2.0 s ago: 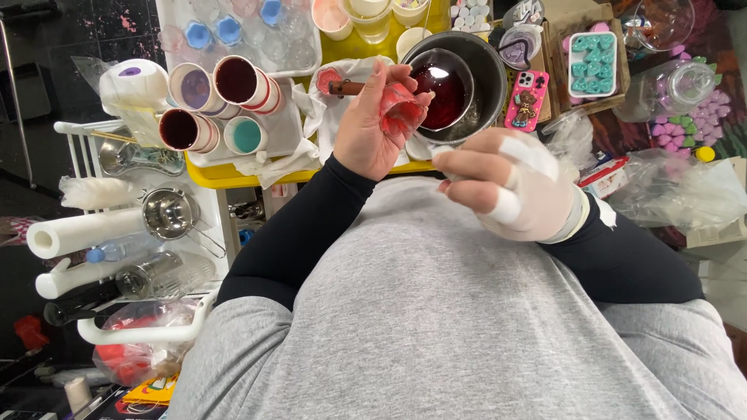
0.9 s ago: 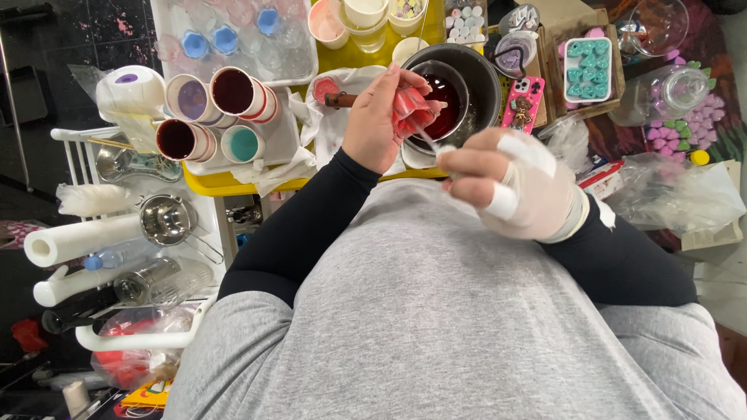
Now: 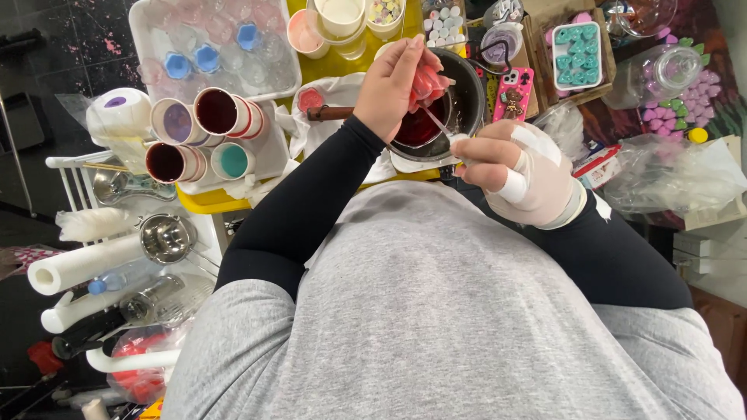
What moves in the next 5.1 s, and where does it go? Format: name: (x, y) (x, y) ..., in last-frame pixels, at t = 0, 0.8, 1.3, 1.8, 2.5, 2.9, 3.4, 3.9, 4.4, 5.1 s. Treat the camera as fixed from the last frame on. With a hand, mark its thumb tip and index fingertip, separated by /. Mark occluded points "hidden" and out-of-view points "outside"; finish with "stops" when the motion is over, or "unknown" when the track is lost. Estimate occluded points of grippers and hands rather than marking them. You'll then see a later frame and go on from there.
clear plastic cup with red wax: (426, 84) (401, 82) (400, 80) (421, 84) (417, 86) (419, 88) (422, 90) (425, 90) (424, 89) (420, 73)
metal spatula with white wrapped handle: (453, 138) (470, 132) (530, 114) (465, 125) (441, 139) (444, 152) (453, 148) (450, 131) (445, 136) (480, 133)
left hand: (414, 39)/(430, 66) (375, 50)/(405, 47) (373, 48)/(397, 49) (398, 38)/(431, 53) (395, 32)/(427, 62) (396, 36)/(425, 65) (399, 38)/(427, 67) (403, 37)/(431, 67) (403, 36)/(429, 65) (394, 29)/(424, 47)
right hand: (457, 169)/(465, 169) (476, 146)/(486, 142) (560, 118)/(592, 112) (472, 148)/(492, 156) (450, 169)/(460, 178) (452, 196)/(455, 191) (460, 179)/(473, 188) (455, 175)/(464, 175) (454, 163)/(469, 177) (483, 164)/(508, 170)

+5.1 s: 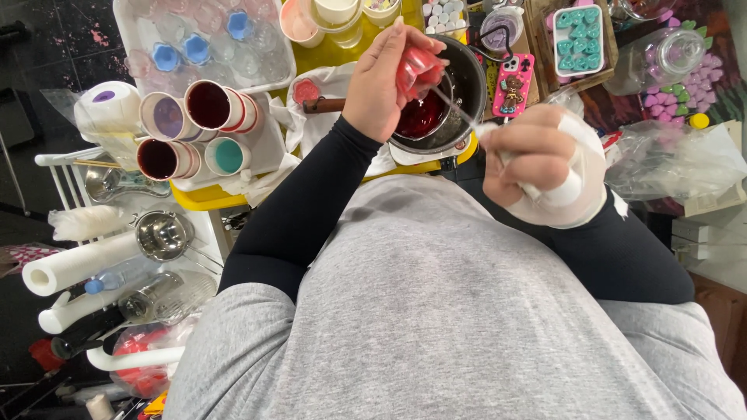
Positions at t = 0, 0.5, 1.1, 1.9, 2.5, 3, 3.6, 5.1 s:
metal spatula with white wrapped handle: (481, 129) (458, 129) (469, 136) (462, 109) (454, 126) (465, 138) (457, 128) (447, 120)
left hand: (393, 27)/(423, 45) (381, 28)/(404, 57) (380, 27)/(407, 47) (382, 27)/(411, 31) stops
right hand: (484, 161)/(510, 166) (466, 151)/(487, 157) (479, 154)/(504, 163) (478, 121)/(506, 129) (467, 146)/(493, 150) (479, 156)/(500, 160) (469, 153)/(495, 160) (460, 142)/(477, 144)

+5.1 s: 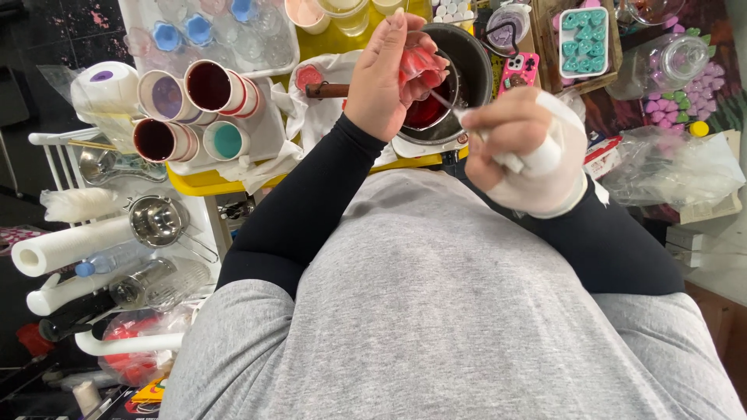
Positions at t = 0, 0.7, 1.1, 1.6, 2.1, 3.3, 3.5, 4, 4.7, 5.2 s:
clear plastic cup with red wax: (421, 68) (417, 67) (425, 65) (422, 77) (424, 83) (424, 86) (423, 89) (420, 78) (415, 67) (417, 65)
metal spatula with white wrapped handle: (459, 113) (480, 136) (503, 122) (449, 119) (446, 137) (454, 135) (448, 146) (461, 119) (468, 123) (487, 126)
left hand: (393, 21)/(419, 26) (388, 22)/(415, 28) (403, 30)/(420, 26) (412, 18)/(432, 40) (397, 19)/(434, 59) (395, 19)/(440, 63) (393, 25)/(437, 65) (377, 24)/(421, 49) (362, 21)/(410, 37) (366, 18)/(408, 30)
right hand: (471, 137)/(490, 139) (491, 159)/(515, 162) (527, 144)/(553, 155) (450, 148)/(460, 154) (441, 167)/(461, 175) (453, 169)/(472, 174) (448, 177)/(464, 184) (470, 135)/(495, 144) (488, 138)/(512, 143) (507, 138)/(536, 147)

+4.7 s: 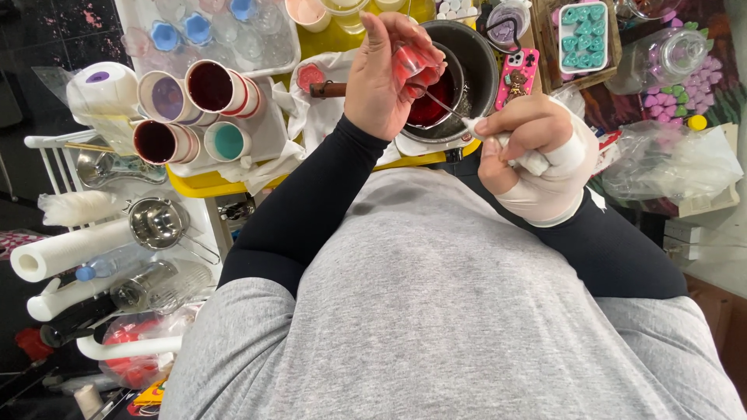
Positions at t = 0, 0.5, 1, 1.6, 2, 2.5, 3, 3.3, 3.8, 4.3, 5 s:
clear plastic cup with red wax: (416, 66) (417, 64) (393, 60) (392, 62) (394, 64) (391, 62) (392, 63) (393, 62) (393, 63) (394, 62) (407, 59)
metal spatula with white wrapped handle: (469, 123) (488, 126) (469, 118) (488, 109) (478, 110) (489, 101) (488, 99) (499, 96) (513, 89) (540, 71) (549, 92)
left hand: (362, 20)/(410, 37) (366, 17)/(408, 29) (335, 22)/(383, 33) (335, 22)/(382, 36) (336, 23)/(383, 37) (337, 24)/(381, 37) (335, 24)/(381, 40) (339, 26)/(382, 40) (340, 25)/(384, 39) (343, 23)/(386, 40) (358, 15)/(394, 21)
right hand: (489, 138)/(514, 143) (508, 138)/(538, 147) (464, 129)/(477, 125) (505, 118)/(524, 115) (487, 120)/(502, 115) (507, 108)/(525, 107) (512, 104)/(525, 94) (518, 97)/(538, 91) (546, 73)/(564, 64) (579, 47)/(605, 38) (615, 103)/(643, 80)

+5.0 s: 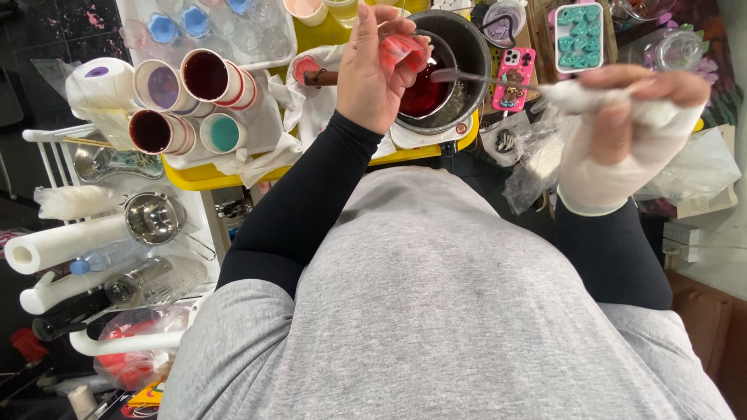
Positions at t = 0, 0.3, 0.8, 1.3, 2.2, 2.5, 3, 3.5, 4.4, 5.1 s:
clear plastic cup with red wax: (404, 57) (416, 61) (416, 62) (419, 64) (428, 65) (426, 65) (421, 64) (427, 50) (420, 80) (419, 85)
metal spatula with white wrapped handle: (546, 91) (481, 105) (478, 127) (476, 131) (470, 105) (484, 131) (478, 124) (506, 110) (443, 124) (440, 127)
left hand: (355, 13)/(391, 19) (366, 11)/(408, 21) (369, 13)/(410, 20) (375, 11)/(417, 18) (391, 9)/(428, 20) (385, 10)/(424, 23) (382, 8)/(419, 20) (398, 21)/(417, 11) (394, 3)/(438, 44) (392, 10)/(440, 53)
right hand: (611, 101)/(639, 79) (502, 135)/(532, 129) (500, 167)/(534, 164) (485, 174)/(520, 170) (485, 140)/(502, 144) (497, 165)/(531, 168) (494, 152)/(521, 154) (524, 143)/(559, 145) (449, 171)/(461, 170) (452, 174)/(456, 171)

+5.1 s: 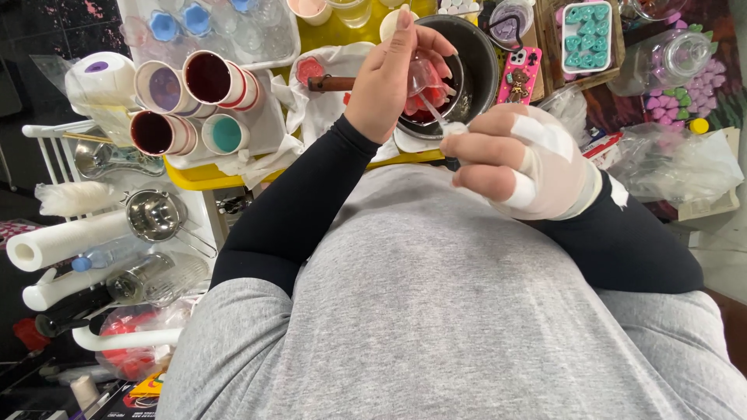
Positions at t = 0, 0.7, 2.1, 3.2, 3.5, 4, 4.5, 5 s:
clear plastic cup with red wax: (425, 85) (423, 83) (422, 67) (427, 67) (423, 63) (421, 62) (417, 63) (414, 64)
metal spatula with white wrapped handle: (447, 127) (450, 152) (466, 119) (471, 109) (487, 127) (475, 107) (478, 103) (468, 105)
left hand: (399, 9)/(446, 54) (397, 17)/(439, 49) (375, 18)/(418, 35) (382, 18)/(422, 35) (374, 15)/(416, 30) (371, 15)/(417, 30) (365, 19)/(409, 32) (361, 20)/(407, 32)
right hand: (458, 175)/(463, 172) (455, 199)/(465, 195) (487, 146)/(507, 149) (494, 136)/(511, 143) (506, 154)/(541, 153) (496, 134)/(525, 135) (492, 135)/(520, 139) (480, 141)/(509, 143)

